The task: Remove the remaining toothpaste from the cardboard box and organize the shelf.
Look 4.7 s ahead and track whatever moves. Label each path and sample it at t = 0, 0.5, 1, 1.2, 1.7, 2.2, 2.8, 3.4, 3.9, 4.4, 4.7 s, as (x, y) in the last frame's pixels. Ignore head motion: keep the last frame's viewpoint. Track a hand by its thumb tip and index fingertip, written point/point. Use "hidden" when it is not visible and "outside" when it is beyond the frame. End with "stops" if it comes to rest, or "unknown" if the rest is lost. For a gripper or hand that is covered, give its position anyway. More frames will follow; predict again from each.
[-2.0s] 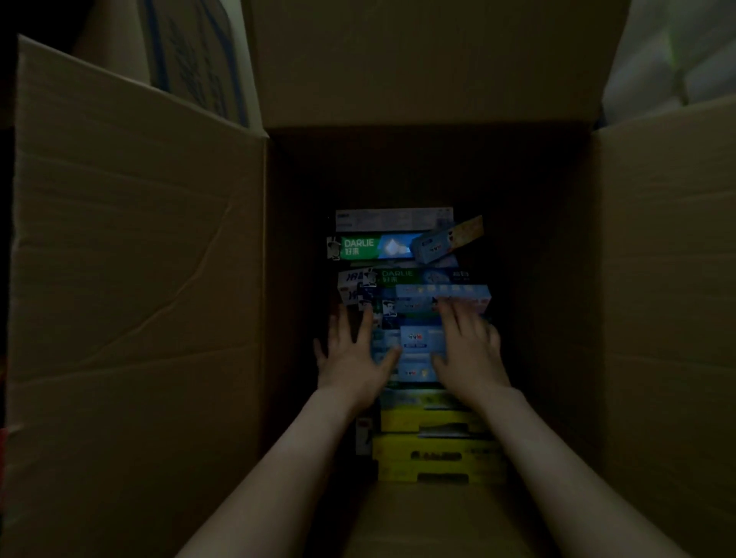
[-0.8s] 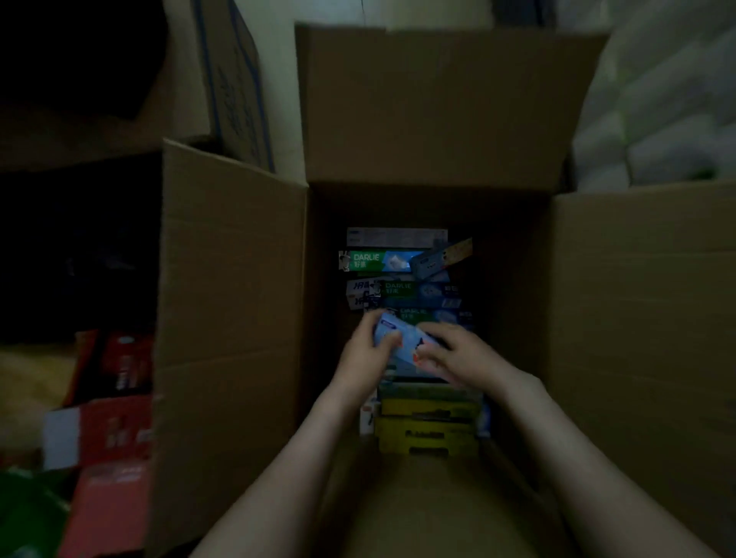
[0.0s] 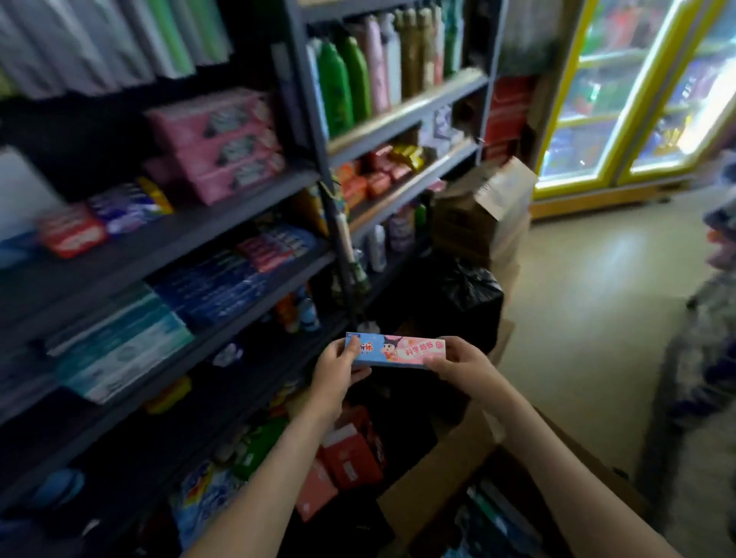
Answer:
pink and blue children's toothpaste box: (396, 351) (117, 301) outside outside outside stops
pink and blue children's toothpaste box: outside outside outside outside outside outside outside outside (512, 547) (388, 356) (228, 286)
left hand: (356, 341)/(361, 345) (21, 312)/(23, 320) outside outside outside (217, 311)/(214, 290) (477, 520)/(482, 506) outside/(465, 554) (475, 546)/(508, 519) (355, 373)/(367, 341) (206, 314)/(202, 280)
right hand: (424, 362)/(430, 348) (139, 296)/(155, 281) outside outside outside (233, 324)/(232, 302) outside outside (505, 544)/(504, 534) (408, 368)/(417, 367) (261, 287)/(263, 283)

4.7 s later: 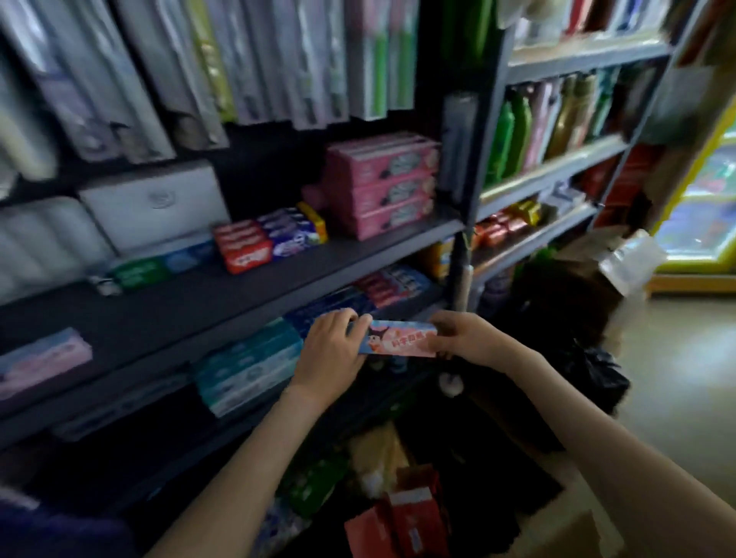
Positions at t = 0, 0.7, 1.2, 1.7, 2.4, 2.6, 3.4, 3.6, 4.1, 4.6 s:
pink and blue children's toothpaste box: (397, 338) (54, 310) outside stops
yellow and blue children's toothpaste box: outside outside outside outside outside outside outside outside (604, 504) (345, 331)
left hand: (357, 359)/(362, 323) (17, 393)/(8, 371) (23, 395)/(15, 364) (96, 374)/(79, 334) (564, 533)/(568, 506) outside outside outside (558, 502)/(564, 470) (333, 350)/(320, 314)
right hand: (425, 344)/(428, 339) (111, 308)/(123, 294) (102, 328)/(83, 310) (143, 329)/(121, 313) outside outside outside outside (627, 496)/(615, 506) (372, 324)/(368, 325)

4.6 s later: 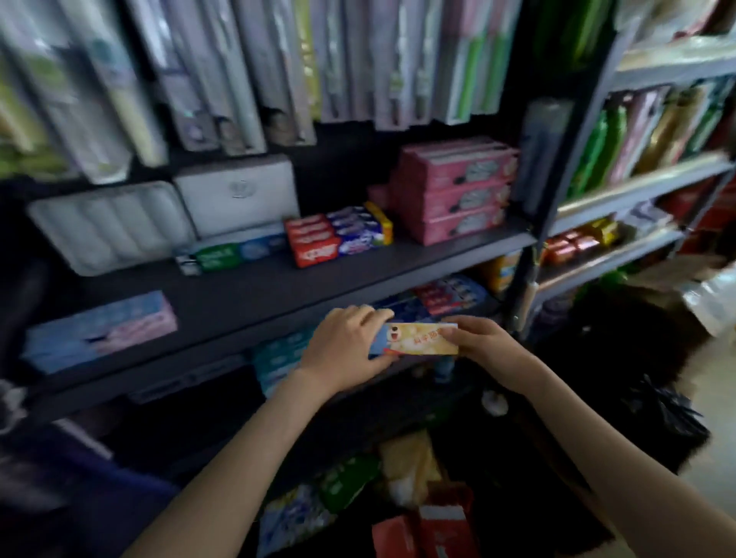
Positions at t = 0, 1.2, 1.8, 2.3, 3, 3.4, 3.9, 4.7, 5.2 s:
pink and blue children's toothpaste box: (103, 343) (103, 343) (106, 339) (109, 337) (110, 328) stops
yellow and blue children's toothpaste box: (414, 338) (124, 294) (108, 300) stops
yellow and blue children's toothpaste box: outside outside outside outside outside outside outside outside (673, 512)
left hand: (398, 355)/(386, 317) (103, 354)/(118, 324) (77, 340)/(112, 314) (77, 336)/(96, 298) (296, 318)/(288, 275) (619, 480)/(616, 443) outside outside (638, 524)/(628, 479)
right hand: (440, 334)/(433, 334) (164, 281)/(161, 269) (149, 289)/(139, 288) (147, 291)/(140, 283) (288, 284)/(289, 269) (644, 506)/(648, 484) outside outside outside/(723, 518)

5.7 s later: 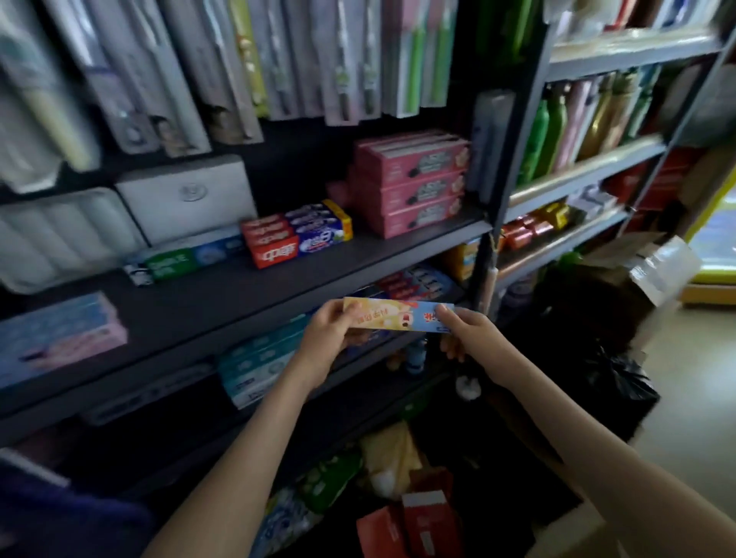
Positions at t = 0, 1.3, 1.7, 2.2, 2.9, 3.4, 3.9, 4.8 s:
yellow and blue children's toothpaste box: (399, 315) (60, 362) (50, 363) (34, 367) stops
left hand: (357, 304)/(361, 310) (35, 393)/(5, 344) (32, 392)/(10, 346) (68, 383)/(28, 330) (580, 552)/(573, 517) outside outside outside
right hand: (436, 307)/(430, 324) (80, 365)/(28, 345) (132, 338)/(133, 312) (115, 347)/(121, 309) outside outside outside outside

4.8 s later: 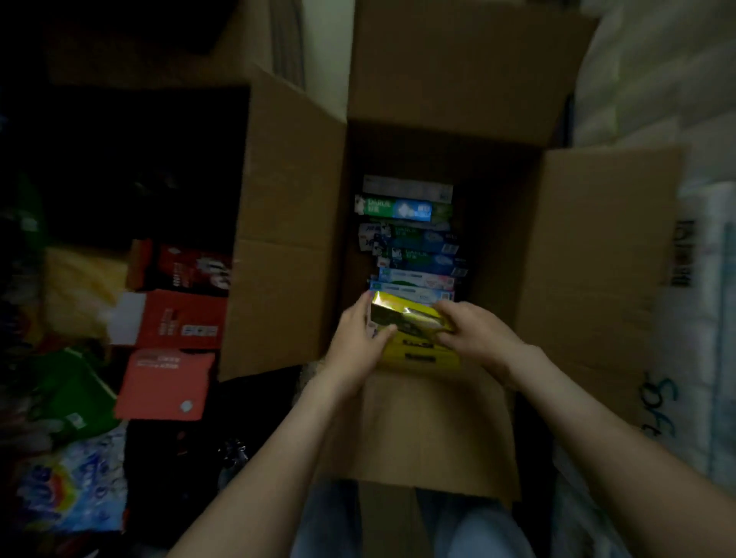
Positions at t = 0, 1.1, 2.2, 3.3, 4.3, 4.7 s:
yellow and purple children's toothpaste box: (415, 343) hidden hidden hidden (401, 328) (304, 299)

